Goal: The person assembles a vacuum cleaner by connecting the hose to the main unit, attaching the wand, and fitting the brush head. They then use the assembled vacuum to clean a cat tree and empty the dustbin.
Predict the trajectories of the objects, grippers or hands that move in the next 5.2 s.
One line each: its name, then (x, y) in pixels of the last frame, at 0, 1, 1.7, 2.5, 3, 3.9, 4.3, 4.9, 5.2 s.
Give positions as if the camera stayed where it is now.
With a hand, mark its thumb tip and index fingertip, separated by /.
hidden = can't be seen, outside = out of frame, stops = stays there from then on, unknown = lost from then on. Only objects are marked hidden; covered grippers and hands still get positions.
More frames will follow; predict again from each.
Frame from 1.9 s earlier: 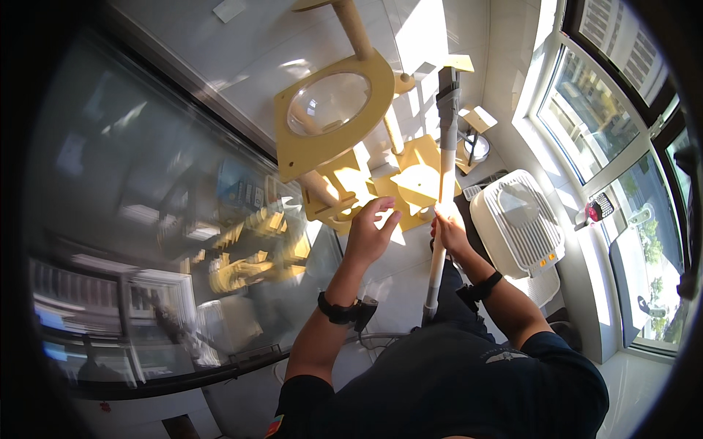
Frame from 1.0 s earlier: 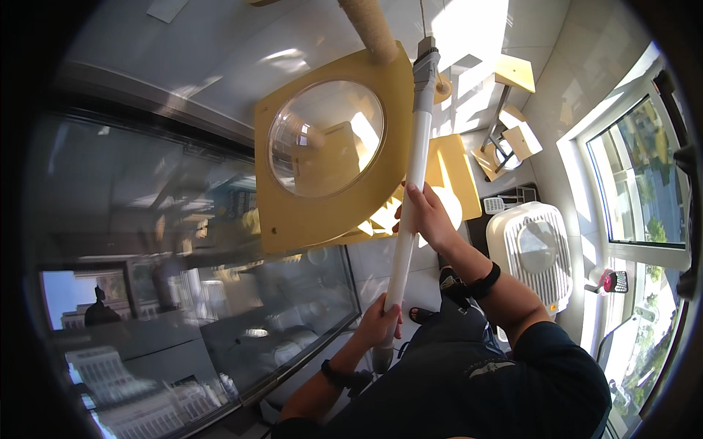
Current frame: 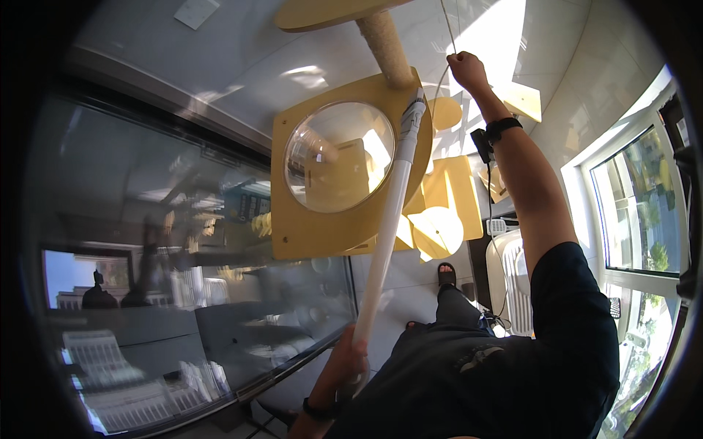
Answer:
white vacuum wand with nozzle and hose: (388, 228) (384, 201) (362, 203) (354, 224) (358, 211) (327, 188) (356, 207) (350, 205) (344, 204)
cat toy ball on a string: hidden hidden hidden (469, 118) (467, 134) stops
left hand: (362, 340)/(363, 332) (368, 312)/(364, 302) (352, 328)/(350, 318) (334, 333)/(335, 338) (344, 303)/(343, 312) (330, 297)/(332, 305) (340, 304)/(339, 312) (331, 298)/(326, 305) (326, 297)/(316, 301)
right hand: (446, 58)/(451, 65) (458, 100)/(462, 99) (474, 122)/(469, 115) (483, 113)/(473, 112) (480, 128)/(471, 128) stops

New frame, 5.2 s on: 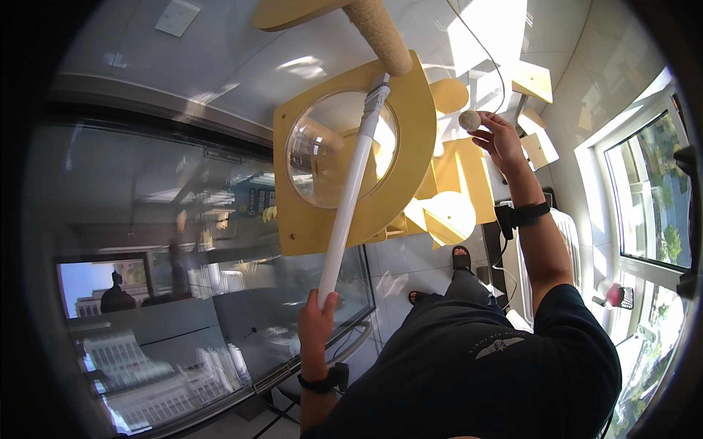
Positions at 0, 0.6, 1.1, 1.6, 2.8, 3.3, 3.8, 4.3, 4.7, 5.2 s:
white vacuum wand with nozzle and hose: (349, 198) (348, 200) (350, 199) (335, 195) (316, 193) (356, 227) (376, 227) (374, 228) (375, 226) (378, 222)
cat toy ball on a string: (469, 121) (473, 122) (444, 108) (407, 113) (432, 105) (440, 81) (434, 86) (423, 84) (423, 81) (430, 81)
left hand: (335, 293)/(326, 296) (336, 287)/(329, 290) (332, 281)/(328, 276) (308, 262)/(322, 267) (292, 271)/(309, 280) (292, 326)/(311, 330) (319, 338)/(337, 340) (322, 341)/(343, 344) stops
right hand: (484, 115)/(475, 114) (486, 117)/(477, 115) (458, 101)/(449, 100) (419, 105)/(411, 104) (441, 103)/(435, 99) (453, 75)/(444, 75) (440, 80)/(433, 82) (433, 76)/(416, 75) (434, 77)/(418, 73) (439, 75)/(420, 79)

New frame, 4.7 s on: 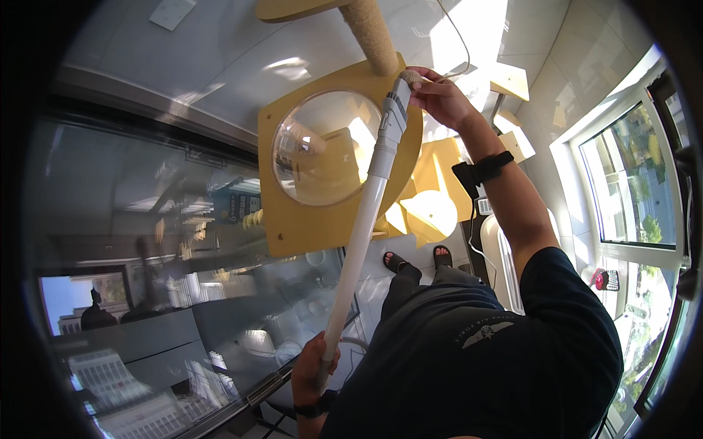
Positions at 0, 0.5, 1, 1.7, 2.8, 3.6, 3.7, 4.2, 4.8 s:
white vacuum wand with nozzle and hose: (365, 222) (368, 217) (373, 220) (376, 224) (374, 221) (377, 223) stops
cat toy ball on a string: (411, 79) (417, 79) (421, 79) (429, 81) stops
right hand: (421, 76)/(406, 72) (425, 74)/(407, 77) (431, 77)/(406, 73) (435, 89)/(423, 77) (434, 79)/(421, 79) (432, 90)/(424, 73) (433, 89)/(423, 74) (434, 84)/(424, 76) (435, 79)/(423, 75)

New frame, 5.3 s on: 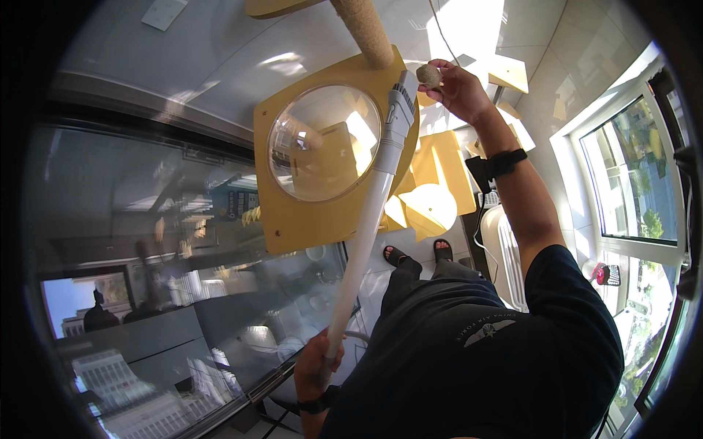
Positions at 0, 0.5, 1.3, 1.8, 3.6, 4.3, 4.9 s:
right hand: (442, 70)/(429, 64) (438, 70)/(426, 65) (438, 68)/(427, 63) (440, 64)/(429, 59) (439, 86)/(429, 69) (437, 76)/(425, 68) (438, 81)/(423, 68)

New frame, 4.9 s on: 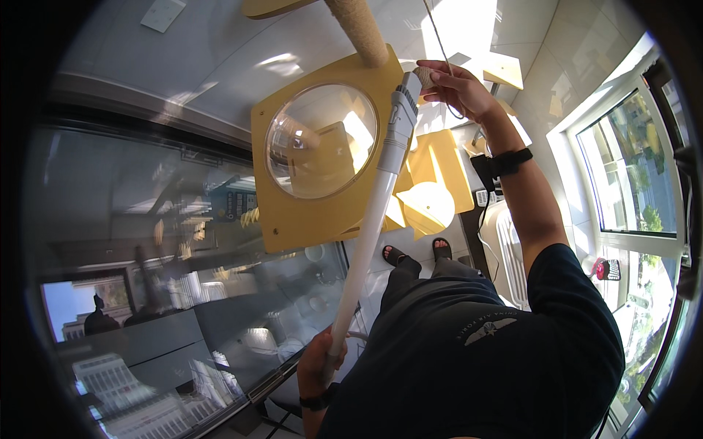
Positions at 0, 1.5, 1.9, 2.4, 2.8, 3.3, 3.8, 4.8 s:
white vacuum wand with nozzle and hose: (372, 217) (381, 219) (353, 213) (372, 212) (336, 214) (248, 300) outside (355, 365)
cat toy ball on a string: (423, 78) (425, 72) (429, 72) (436, 63) (451, 78) hidden hidden (430, 140)
left hand: (325, 334)/(348, 336) (331, 334)/(354, 337) (320, 334)/(343, 336) (324, 332)/(347, 335) (318, 330)/(340, 331) (334, 375)/(326, 374) outside/(301, 438) (381, 396)/(370, 393)
right hand: (432, 77)/(417, 65) (428, 78)/(427, 66) (438, 74)/(430, 60) (454, 62)/(437, 53) (455, 67)/(441, 67) (445, 82)/(454, 80) (448, 180)/(450, 177) (337, 336)/(339, 334)

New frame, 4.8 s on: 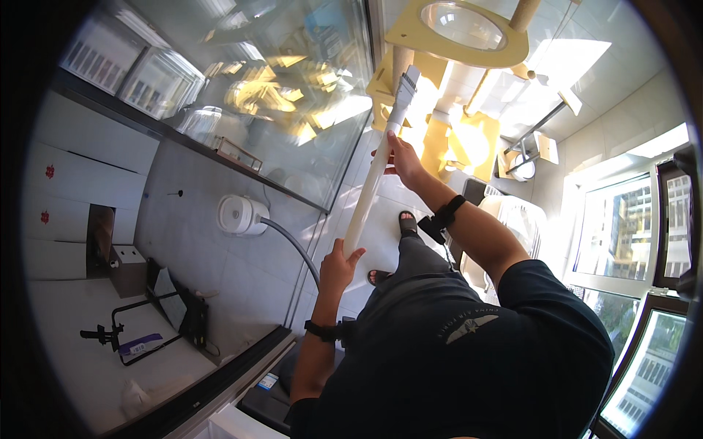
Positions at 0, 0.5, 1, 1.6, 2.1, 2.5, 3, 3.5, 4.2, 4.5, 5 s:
white vacuum wand with nozzle and hose: (371, 184) (382, 159) (382, 150) (425, 166) (254, 252) (166, 373) (107, 331) (112, 297) (215, 238) (229, 246) (238, 249)
gray vacuum control knob: hidden hidden hidden hidden hidden hidden (235, 214) (235, 214) (243, 216) (245, 216) (253, 213)
left hand: (364, 250)/(346, 246) (380, 215)/(362, 216) (376, 215)/(360, 218) (404, 216)/(385, 211) (308, 299)/(301, 295) (209, 356)/(202, 360) (115, 320)/(117, 329) (126, 291)/(122, 296) (218, 263)/(214, 264) (230, 267)/(226, 267) (238, 267)/(234, 267)
right hand: (392, 131)/(379, 143) (399, 105)/(391, 120) (393, 104)/(388, 119) (460, 119)/(450, 133) (303, 261)/(297, 247) (295, 279)/(294, 273) (268, 241)/(272, 240) (252, 226)/(256, 222) (239, 220)/(240, 212) (240, 219)/(238, 212) (245, 197)/(247, 191)

